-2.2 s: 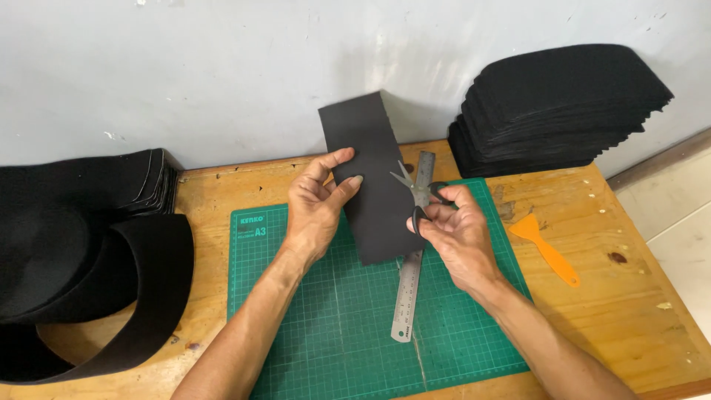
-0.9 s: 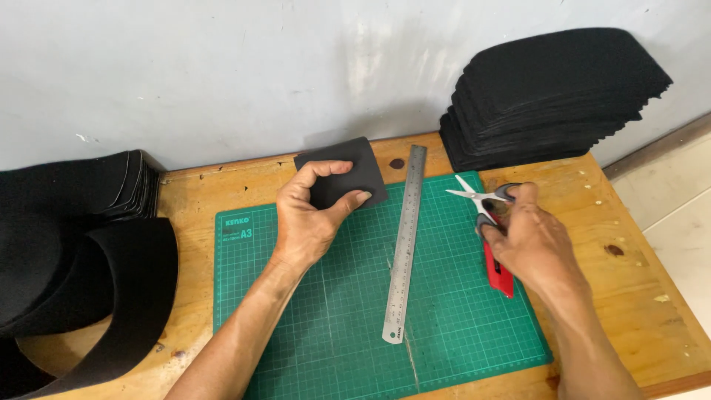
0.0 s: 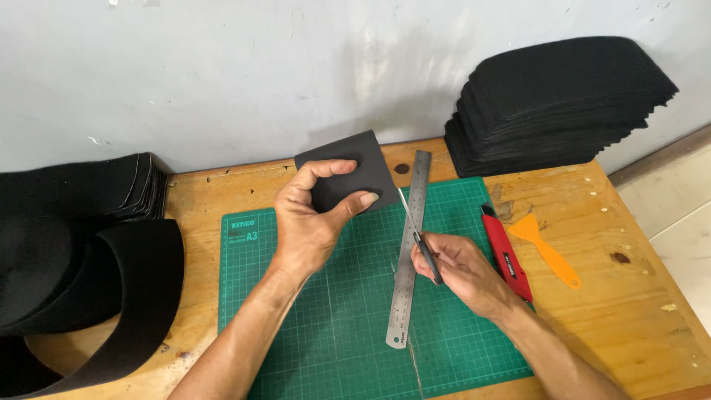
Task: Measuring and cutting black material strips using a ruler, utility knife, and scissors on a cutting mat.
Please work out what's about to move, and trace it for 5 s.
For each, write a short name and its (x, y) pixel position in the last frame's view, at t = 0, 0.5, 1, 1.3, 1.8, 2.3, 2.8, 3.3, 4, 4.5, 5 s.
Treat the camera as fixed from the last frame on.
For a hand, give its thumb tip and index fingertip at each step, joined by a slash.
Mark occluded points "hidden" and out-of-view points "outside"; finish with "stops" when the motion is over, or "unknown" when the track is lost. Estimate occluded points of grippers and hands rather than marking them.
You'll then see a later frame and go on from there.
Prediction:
black material strip: (349, 170) (353, 175) (358, 176) (359, 178) (360, 179) (365, 182) (371, 187) (377, 192) (379, 196) (381, 197) (381, 191)
left hand: (375, 197)/(354, 164) (380, 201)/(360, 168) (384, 203)/(365, 171) (384, 205)/(366, 172) (386, 204)/(366, 171) (388, 208)/(370, 175) (393, 214)/(377, 181) (400, 222)/(386, 187) (392, 216)/(382, 179) stops

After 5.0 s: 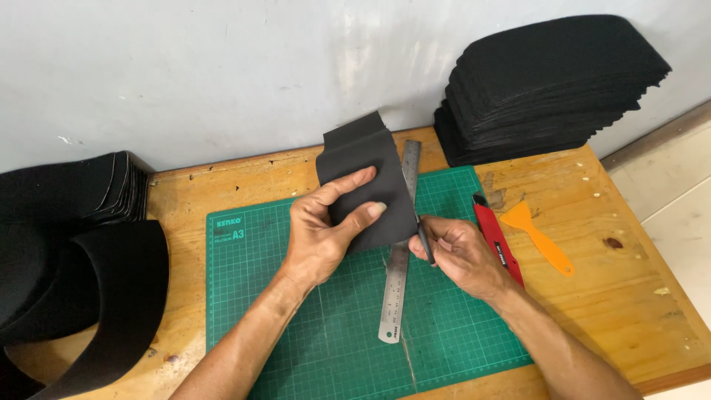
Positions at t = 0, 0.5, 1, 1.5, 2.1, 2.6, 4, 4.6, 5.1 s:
black material strip: (367, 183) (362, 188) (367, 187) (366, 185) (368, 187) (368, 186) (372, 198) (357, 185) (366, 192)

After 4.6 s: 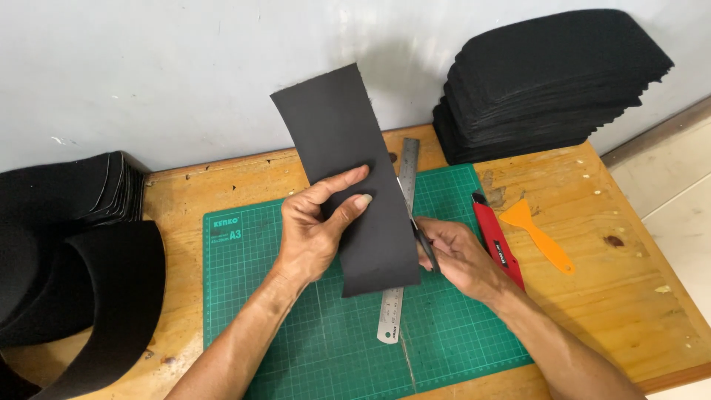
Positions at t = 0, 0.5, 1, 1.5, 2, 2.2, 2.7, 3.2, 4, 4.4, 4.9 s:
black material strip: (353, 183) (362, 191) (366, 195) (370, 204) (351, 191) (355, 192) (371, 220) (371, 221) (377, 228) (378, 236) (383, 242)
left hand: (367, 202)/(362, 171) (375, 209)/(368, 173) (379, 215)/(373, 178) (384, 223)/(375, 179) (360, 196)/(348, 159) (359, 193)/(347, 160) (372, 204)/(362, 178) (373, 207)/(365, 179) (374, 205)/(371, 184) (375, 206)/(370, 178) (383, 216)/(377, 183)
right hand: (410, 254)/(421, 268) (409, 245)/(425, 267) (406, 244)/(419, 263) (412, 239)/(423, 262) (412, 244)/(421, 264) (410, 237)/(414, 256) (405, 240)/(408, 258) (412, 244)/(410, 257) (410, 237)/(424, 262) stops

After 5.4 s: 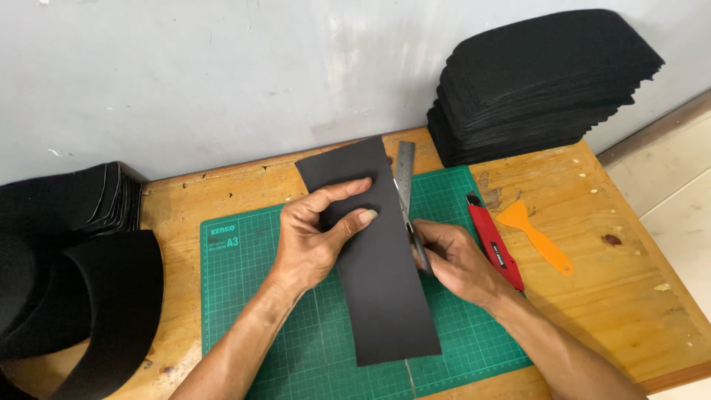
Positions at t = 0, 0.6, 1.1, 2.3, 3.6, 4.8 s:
black material strip: (374, 249) (379, 261) (375, 251) (383, 262) (387, 277) (393, 292)
left hand: (372, 216)/(366, 182) (376, 220)/(372, 185) (367, 210)/(358, 177) (383, 230)/(374, 186) (388, 235)/(380, 193) (394, 250)/(386, 199)

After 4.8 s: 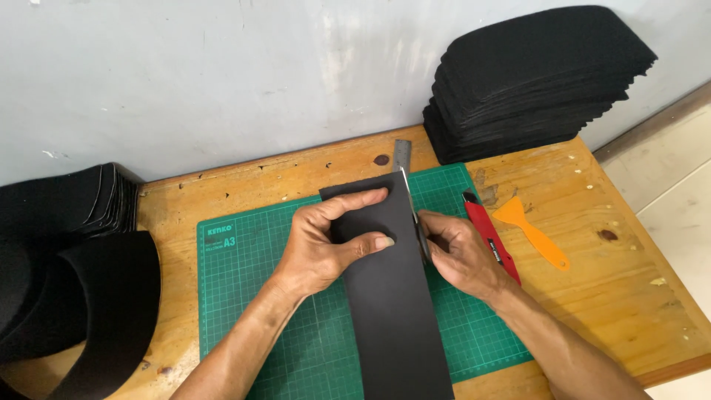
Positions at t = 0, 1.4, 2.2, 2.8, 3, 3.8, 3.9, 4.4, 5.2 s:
black material strip: (390, 289) (390, 279) (389, 285) (339, 280) (346, 255) (325, 269) (326, 278) (284, 246) (286, 250)
black-handled scissors: (417, 219) (414, 224) (416, 218) (416, 206) (426, 199) (401, 222) (401, 222) (396, 239) (388, 250)
left hand: (391, 247)/(383, 196) (384, 238)/(374, 188) (386, 243)/(380, 193) (358, 234)/(345, 202) (360, 224)/(331, 177) (378, 244)/(365, 236) (379, 251)/(364, 239) (335, 210)/(314, 186) (335, 212)/(314, 190)
right hand: (405, 238)/(420, 258) (406, 241)/(417, 259) (407, 234)/(420, 254) (407, 232)/(419, 220) (411, 223)/(422, 214) (390, 245)/(400, 235) (389, 245)/(399, 236) (393, 266)/(404, 273) (387, 276)/(400, 285)

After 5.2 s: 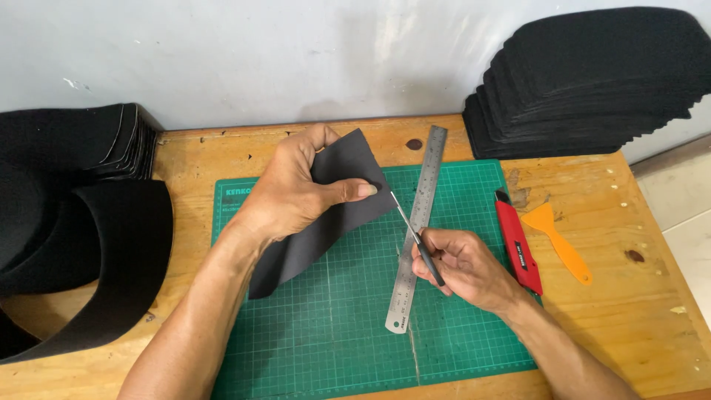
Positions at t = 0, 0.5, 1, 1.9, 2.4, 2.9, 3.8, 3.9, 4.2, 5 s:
black material strip: (314, 222) (317, 223) (323, 230) (328, 231) (330, 237) (330, 238) (332, 240) (332, 241) (333, 243) (341, 250)
left hand: (371, 190)/(352, 164) (378, 192)/(358, 167) (382, 200)/(364, 174) (392, 191)/(379, 181) (391, 203)/(377, 197) (394, 203)/(381, 198) (387, 190)/(377, 201) (389, 192)/(379, 202) (390, 196)/(381, 206) (392, 199)/(383, 214)

